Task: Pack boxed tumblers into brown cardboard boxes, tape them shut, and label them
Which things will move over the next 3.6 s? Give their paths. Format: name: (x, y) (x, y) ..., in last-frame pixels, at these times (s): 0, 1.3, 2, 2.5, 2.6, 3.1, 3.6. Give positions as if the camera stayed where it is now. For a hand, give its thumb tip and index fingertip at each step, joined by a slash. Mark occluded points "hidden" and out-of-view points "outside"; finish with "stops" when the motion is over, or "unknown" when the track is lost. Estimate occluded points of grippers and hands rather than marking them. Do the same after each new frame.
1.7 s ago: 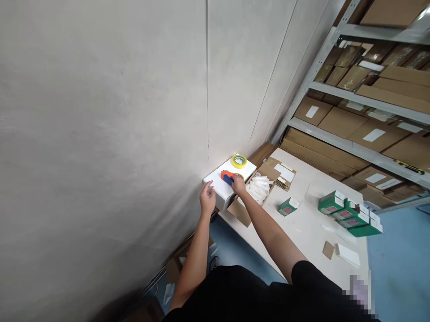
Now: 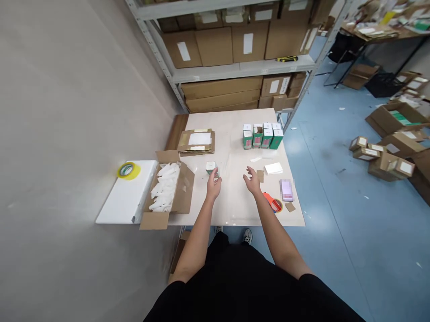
flattened brown cardboard box with white label: (197, 140) (194, 140) (194, 139) (197, 136) (199, 133) (206, 125) (227, 144)
left hand: (220, 177)/(218, 168) (182, 145)/(181, 144) (181, 146)/(181, 144) (182, 136)/(183, 134) (181, 135)/(182, 133) (186, 132)/(183, 129) (203, 152)/(199, 148)
right hand: (244, 176)/(246, 167) (202, 148)/(202, 145) (203, 153)/(205, 149) (213, 139)/(217, 141) (215, 137)/(217, 140) (225, 135)/(229, 132) (250, 156)/(252, 151)

